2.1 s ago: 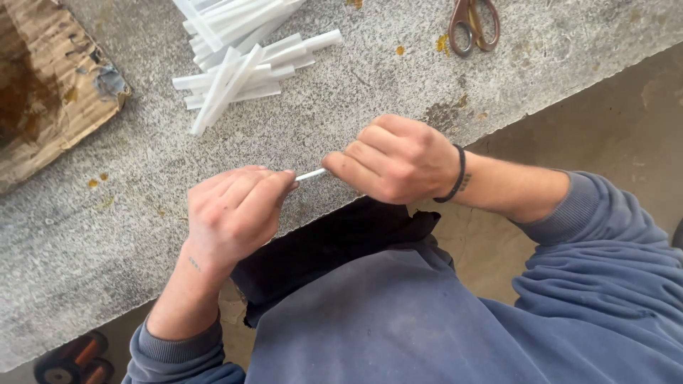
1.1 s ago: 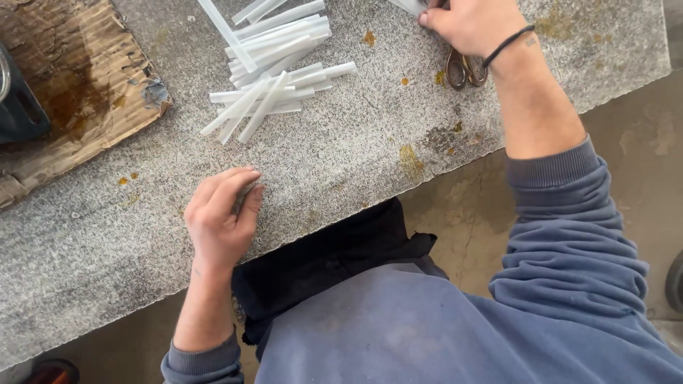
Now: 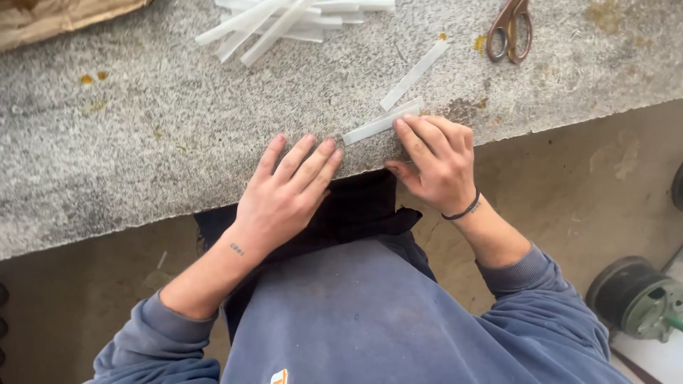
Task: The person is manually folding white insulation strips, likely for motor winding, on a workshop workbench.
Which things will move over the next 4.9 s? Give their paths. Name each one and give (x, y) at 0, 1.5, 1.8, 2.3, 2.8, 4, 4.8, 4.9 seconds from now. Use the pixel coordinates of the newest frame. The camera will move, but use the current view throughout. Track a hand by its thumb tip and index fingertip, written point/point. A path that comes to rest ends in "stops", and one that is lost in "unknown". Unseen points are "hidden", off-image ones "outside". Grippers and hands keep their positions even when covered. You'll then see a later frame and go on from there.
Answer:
white insulation strip: (382, 124) (313, 207) (316, 204) (314, 208) (309, 226) (337, 258) (329, 205) (322, 208)
left hand: (328, 188)/(339, 150) (305, 211)/(306, 202) (311, 212)/(306, 205) (312, 214)/(304, 207) (291, 227)/(285, 224) (299, 280)/(286, 280) (322, 216)/(314, 200) (322, 214)/(315, 202)
right hand: (385, 159)/(397, 121) (317, 208)/(310, 198) (320, 213)/(315, 196) (320, 208)/(313, 198) (326, 217)/(325, 211) (364, 242)/(367, 229) (333, 213)/(328, 193) (331, 211)/(324, 194)

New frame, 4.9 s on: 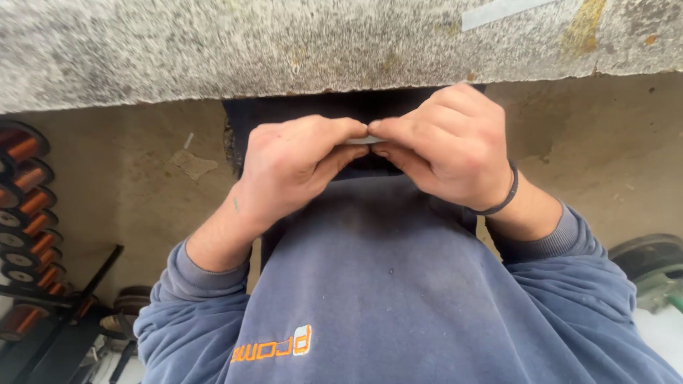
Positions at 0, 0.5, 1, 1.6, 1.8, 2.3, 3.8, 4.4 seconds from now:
white insulation strip: (510, 6) (510, 6) (510, 6) (510, 6) (510, 6) (510, 6) (387, 126) (378, 130)
left hand: (365, 148)/(361, 129) (368, 131)/(357, 124) (341, 141)/(332, 139) (350, 142)/(323, 140) (354, 140)/(335, 133) (348, 139)/(367, 124) (384, 145)/(391, 110) (370, 137)/(374, 116)
right hand: (377, 145)/(377, 121) (372, 124)/(377, 116) (394, 140)/(402, 133) (402, 142)/(437, 115) (382, 150)/(388, 126) (392, 140)/(385, 122) (388, 133)/(400, 124) (382, 137)/(390, 115)

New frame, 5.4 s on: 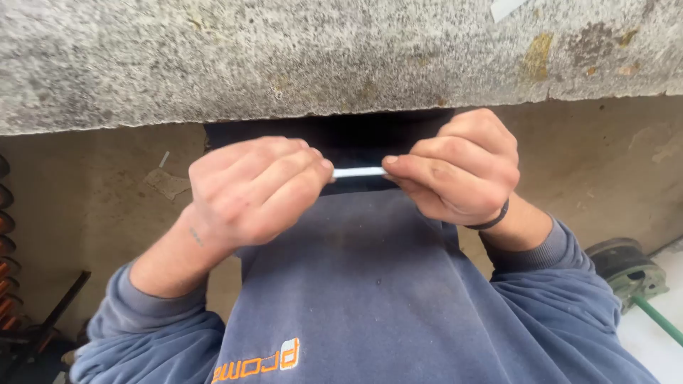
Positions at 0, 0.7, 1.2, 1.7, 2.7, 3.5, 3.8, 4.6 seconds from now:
white insulation strip: (359, 172) (362, 235) (402, 168) (351, 172) (373, 148) (361, 169) (360, 166) outside
white insulation strip: (512, 5) hidden hidden hidden hidden hidden hidden outside
left hand: (324, 164)/(323, 166) (302, 239)/(286, 238) (362, 197)/(329, 198) (356, 193)/(342, 151) (351, 145)/(345, 140) (339, 151)/(320, 157) (325, 148)/(316, 153) outside
right hand: (384, 162)/(389, 157) (396, 216)/(401, 212) (415, 169)/(404, 154) (370, 167)/(366, 158) (378, 140)/(376, 133) (380, 160)/(396, 149) (386, 157)/(405, 144) (469, 44)/outside

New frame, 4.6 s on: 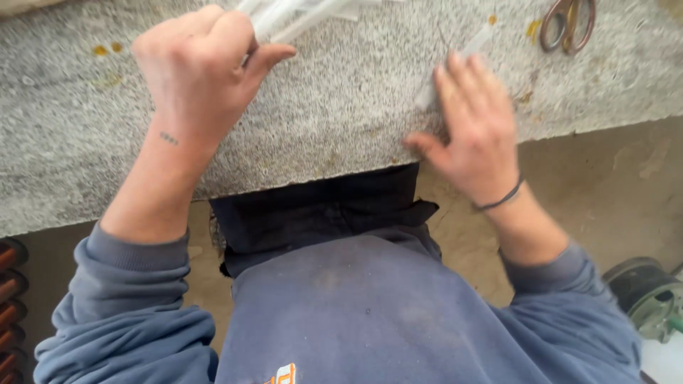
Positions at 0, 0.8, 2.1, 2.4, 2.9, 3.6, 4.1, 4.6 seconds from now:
white insulation strip: (293, 23) (332, 59) stops
white insulation strip: (456, 66) (355, 193) (341, 196) (345, 199) (178, 175) (336, 204) (347, 143) (338, 152)
left hand: (291, 53)/(235, 57) (339, 199)/(340, 187) (339, 200)/(331, 192) (338, 201)/(332, 197) (172, 211)/(175, 209) (328, 201)/(315, 203) (314, 161)/(297, 160) (339, 176)/(324, 143)
right hand: (401, 136)/(440, 72) (353, 200)/(347, 174) (349, 193)/(346, 184) (352, 195)/(352, 190) (478, 154)/(488, 153) (344, 198)/(355, 191) (396, 144)/(395, 135) (353, 160)/(348, 148)

